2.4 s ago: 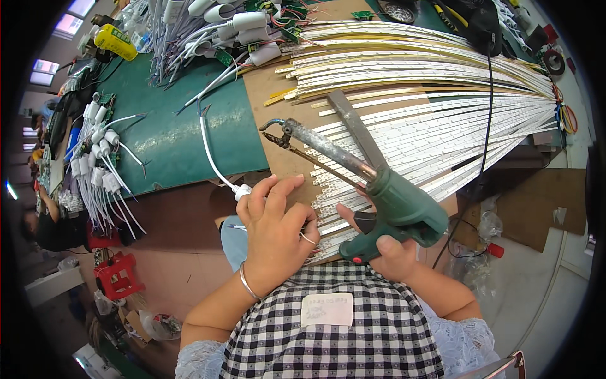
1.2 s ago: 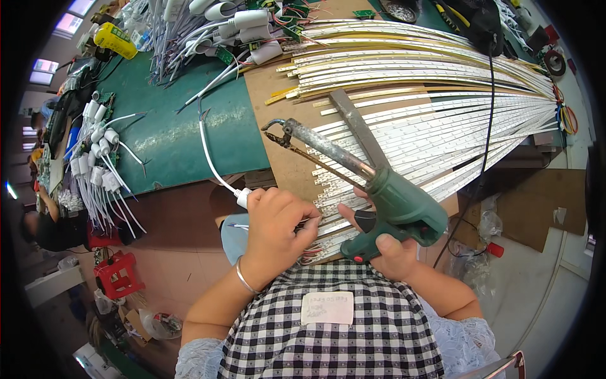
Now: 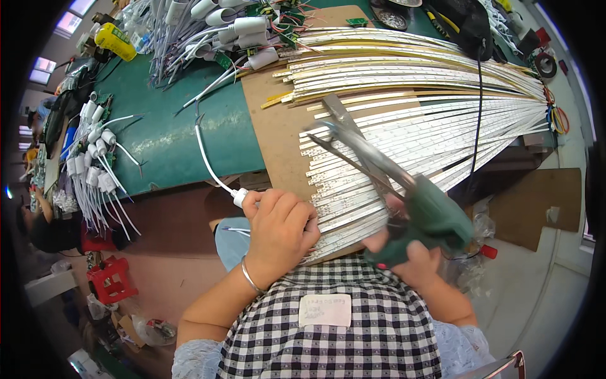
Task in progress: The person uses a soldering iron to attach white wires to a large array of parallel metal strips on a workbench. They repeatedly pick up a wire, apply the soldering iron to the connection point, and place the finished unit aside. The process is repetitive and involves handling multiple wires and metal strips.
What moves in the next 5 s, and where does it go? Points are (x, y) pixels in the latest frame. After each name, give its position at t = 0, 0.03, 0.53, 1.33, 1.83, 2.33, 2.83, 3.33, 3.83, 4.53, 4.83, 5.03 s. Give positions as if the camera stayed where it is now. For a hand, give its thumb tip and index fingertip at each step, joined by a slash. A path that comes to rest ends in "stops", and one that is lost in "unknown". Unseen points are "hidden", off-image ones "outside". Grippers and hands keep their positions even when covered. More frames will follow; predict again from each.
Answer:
green soldering gun: (417, 194) (426, 201) (403, 258) (402, 256) (415, 251) (430, 237) (430, 234) (429, 233) (436, 222) (448, 218) (454, 216) (447, 217)
white wire with end cap and circuit board: (241, 197) (240, 197) (238, 197) (239, 197) (240, 198) (241, 197) (241, 198) (244, 203) (265, 211) (265, 211) (265, 211) hidden
white wire with end cap and circuit board: hidden hidden hidden hidden hidden hidden hidden hidden hidden (279, 23) (232, 51) (230, 153)
left hand: (310, 218)/(309, 217) (310, 218)/(309, 218) (311, 218)/(311, 219) (310, 218)/(310, 218) (310, 218)/(310, 218) (310, 218)/(310, 218) (310, 218)/(310, 218) (316, 230)/(313, 224) (257, 188)/(248, 180) outside (294, 5)/outside (292, 190)/(301, 187)
right hand: (398, 245)/(378, 202) (406, 254)/(390, 211) (402, 268)/(398, 254) (397, 273)/(400, 253) (403, 271)/(402, 255) (421, 268)/(414, 232) (420, 265)/(414, 232) (421, 263)/(415, 231) (429, 253)/(417, 226) (439, 251)/(432, 223) (444, 250)/(436, 221) (437, 252)/(430, 223)

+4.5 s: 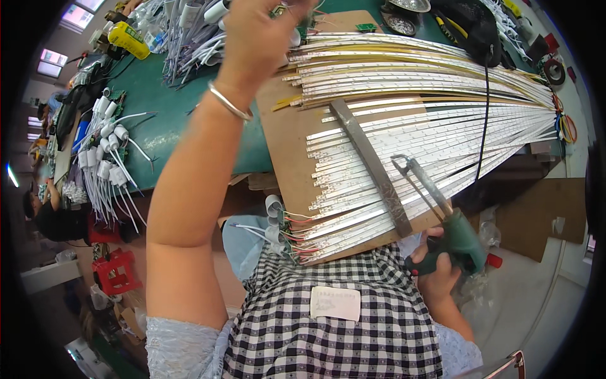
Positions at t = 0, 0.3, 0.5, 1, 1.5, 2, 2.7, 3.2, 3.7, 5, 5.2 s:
green soldering gun: (452, 224) (457, 222) (450, 223) (425, 214) (388, 187) (387, 184) (386, 185) (399, 193) (407, 263) (405, 177) (386, 181)
white wire with end cap and circuit board: (287, 28) (239, 59) (239, 153) (255, 194) (252, 191) stops
left hand: (302, 1)/outside (296, 16)/outside (297, 191)/(306, 188) (318, 229)/(314, 227) (317, 219)/(314, 213) (314, 216)/(311, 210) (313, 222)/(311, 217) stops
right hand: (441, 256)/(435, 229) (446, 255)/(440, 226) (439, 257)/(433, 228) (417, 259)/(401, 221) (383, 236)/(374, 186) (380, 233)/(375, 186) (378, 236)/(374, 187) (388, 248)/(378, 201) (404, 282)/(407, 257) (403, 231)/(386, 182) (386, 230)/(366, 189)

